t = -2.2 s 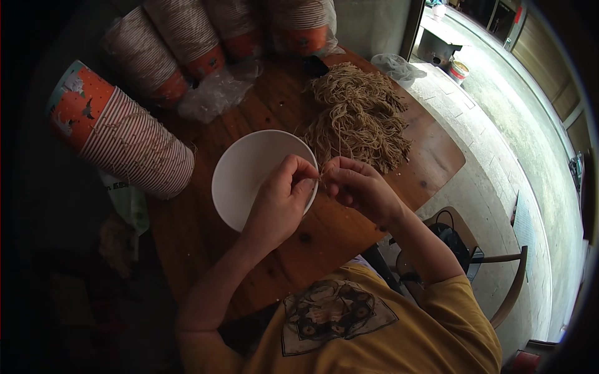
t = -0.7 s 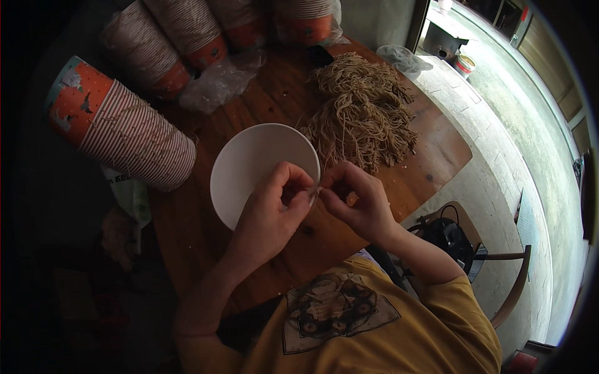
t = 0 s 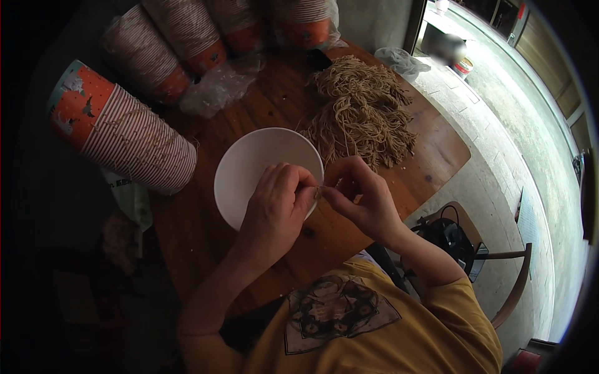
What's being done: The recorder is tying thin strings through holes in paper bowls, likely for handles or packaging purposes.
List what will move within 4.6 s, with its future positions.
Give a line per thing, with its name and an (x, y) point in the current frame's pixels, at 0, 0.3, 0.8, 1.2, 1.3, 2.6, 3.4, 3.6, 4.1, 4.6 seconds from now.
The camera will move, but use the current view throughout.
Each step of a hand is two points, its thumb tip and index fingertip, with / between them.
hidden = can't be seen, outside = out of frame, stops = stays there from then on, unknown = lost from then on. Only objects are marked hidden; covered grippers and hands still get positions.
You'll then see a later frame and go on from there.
thin tan string: (318, 192) (321, 189) (322, 187) stops
left hand: (311, 191)/(307, 183) (314, 191)/(310, 183) (317, 191)/(312, 181) (316, 184)/(312, 184) (317, 184)/(312, 184) (320, 179)/(316, 182) (323, 192)/(315, 184) (323, 187)/(317, 182) (317, 184)/(314, 182) (317, 177)/(311, 177)
right hand: (327, 192)/(331, 180) (326, 194)/(331, 183) (329, 189)/(328, 187) (330, 188)/(331, 183) (330, 188)/(332, 184) (335, 186)/(335, 177) (338, 181)/(337, 179) (338, 182)/(334, 181) (336, 187)/(336, 183) (334, 190)/(336, 185)

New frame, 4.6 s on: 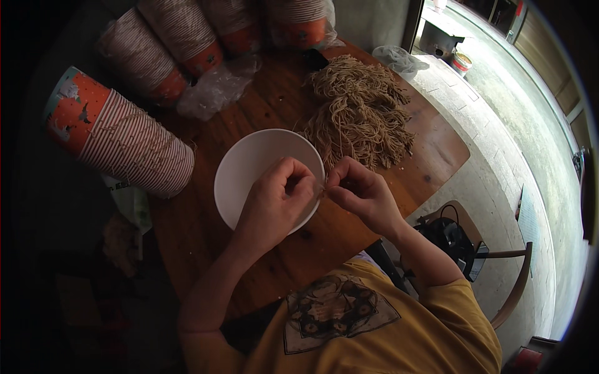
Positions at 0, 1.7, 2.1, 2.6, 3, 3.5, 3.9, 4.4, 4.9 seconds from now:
left hand: (313, 180)/(307, 180) (313, 177)/(313, 187) (317, 179)/(317, 188) (314, 189)/(312, 181) (316, 191)/(311, 183) (315, 187)/(310, 182) (315, 185)/(311, 183) (316, 182)/(315, 178) (308, 168)/(310, 174)

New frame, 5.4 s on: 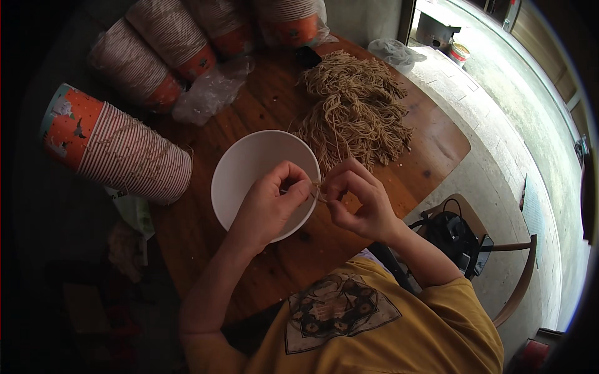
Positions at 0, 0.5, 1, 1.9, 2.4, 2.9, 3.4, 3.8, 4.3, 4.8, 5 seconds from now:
left hand: (307, 182)/(306, 185) (312, 184)/(310, 185) (310, 184)/(309, 185) (310, 180)/(308, 180) (320, 191)/(309, 181) (302, 188)/(304, 188) (306, 180)/(308, 189) (311, 180)/(311, 190) (315, 186)/(312, 176) (310, 189)/(311, 183) (313, 185)/(315, 178)
right hand: (331, 203)/(333, 197) (331, 191)/(332, 181) (335, 183)/(337, 180) (338, 190)/(334, 184) (330, 192)/(329, 183) (325, 193)/(325, 185) (328, 196)/(329, 184) (329, 193)/(328, 186) (328, 190)/(331, 184) (330, 191)/(335, 185) (331, 191)/(335, 185)

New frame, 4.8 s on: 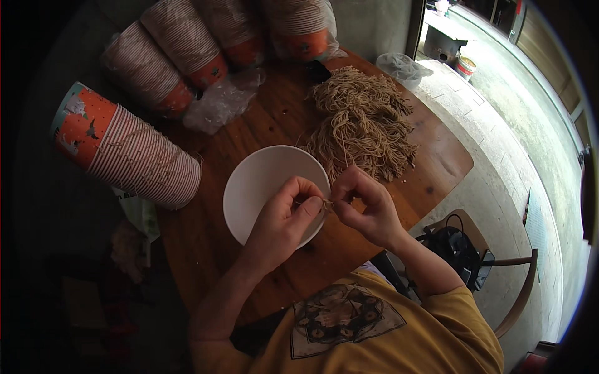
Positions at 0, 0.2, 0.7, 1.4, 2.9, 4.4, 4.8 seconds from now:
thin tan string: (328, 204) (329, 200) (327, 204) (335, 199) (337, 182) (326, 194) (324, 183)
left hand: (317, 203)/(318, 197) (320, 199)/(322, 193) (314, 190)/(319, 188) (322, 196)/(318, 195) (322, 193)/(322, 189) (325, 194)/(327, 192) (329, 193)/(331, 197)
right hand: (336, 205)/(340, 200) (337, 206)/(341, 200) (338, 205)/(340, 200) (341, 201)/(341, 191) (354, 176)/(348, 174) (327, 185)/(324, 177) (323, 168)/(321, 163)

